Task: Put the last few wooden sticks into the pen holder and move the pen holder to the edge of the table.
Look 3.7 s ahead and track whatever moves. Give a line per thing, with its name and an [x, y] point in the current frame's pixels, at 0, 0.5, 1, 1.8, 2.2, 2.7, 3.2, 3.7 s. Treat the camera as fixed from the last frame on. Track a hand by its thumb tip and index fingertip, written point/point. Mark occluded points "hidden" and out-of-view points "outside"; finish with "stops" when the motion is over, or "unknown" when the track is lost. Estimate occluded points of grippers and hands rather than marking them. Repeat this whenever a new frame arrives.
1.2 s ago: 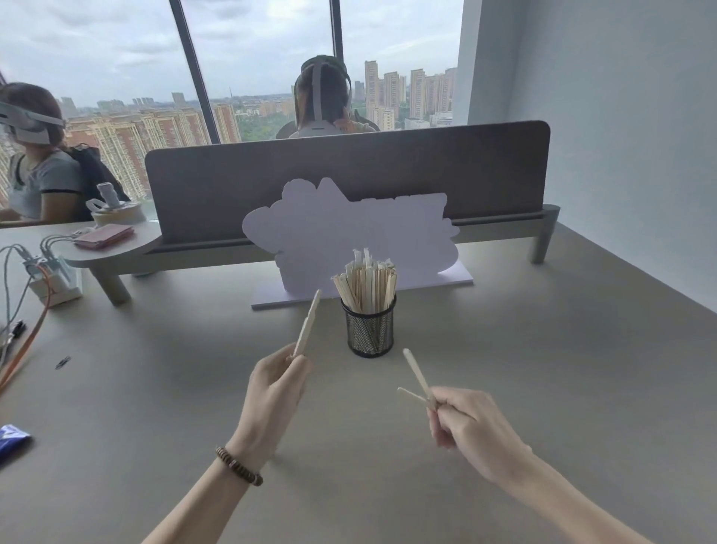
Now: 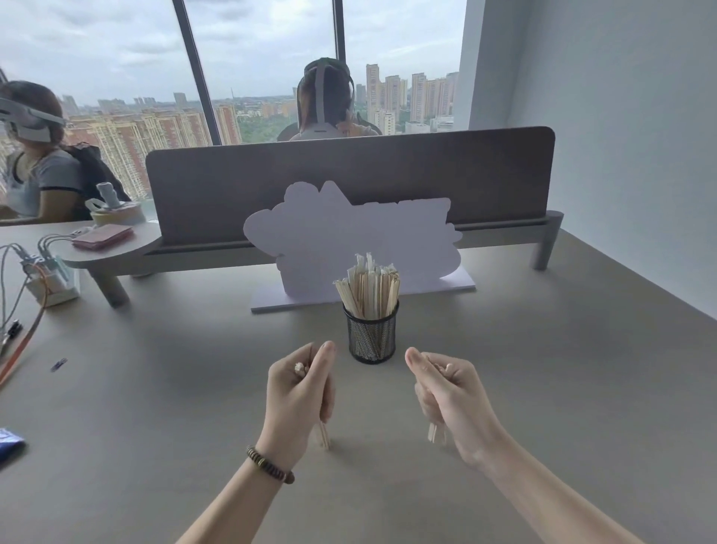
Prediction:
small bunch of wooden sticks: [316, 413] [313, 400] [322, 398] [345, 296] hidden hidden hidden hidden
small bunch of wooden sticks: [438, 413] [428, 392] [438, 370] [388, 293] hidden hidden hidden hidden
black mesh pen holder: [372, 332] [372, 332] [372, 332] [372, 332] [372, 332] [372, 332] [403, 327] [522, 303]
left hand: [329, 343]/[311, 388] [301, 358]/[314, 357] [303, 369]/[305, 378] [329, 270]/[335, 276] [346, 287]/[343, 296] [349, 311]/[339, 286] [342, 291]/[378, 306] [468, 284]/[495, 294]
right hand: [407, 351]/[448, 389] [427, 354]/[406, 371] [442, 340]/[433, 349] [385, 274]/[386, 272] [386, 292]/[383, 266] [397, 290]/[398, 266] [457, 289]/[423, 316] [578, 276]/[533, 294]

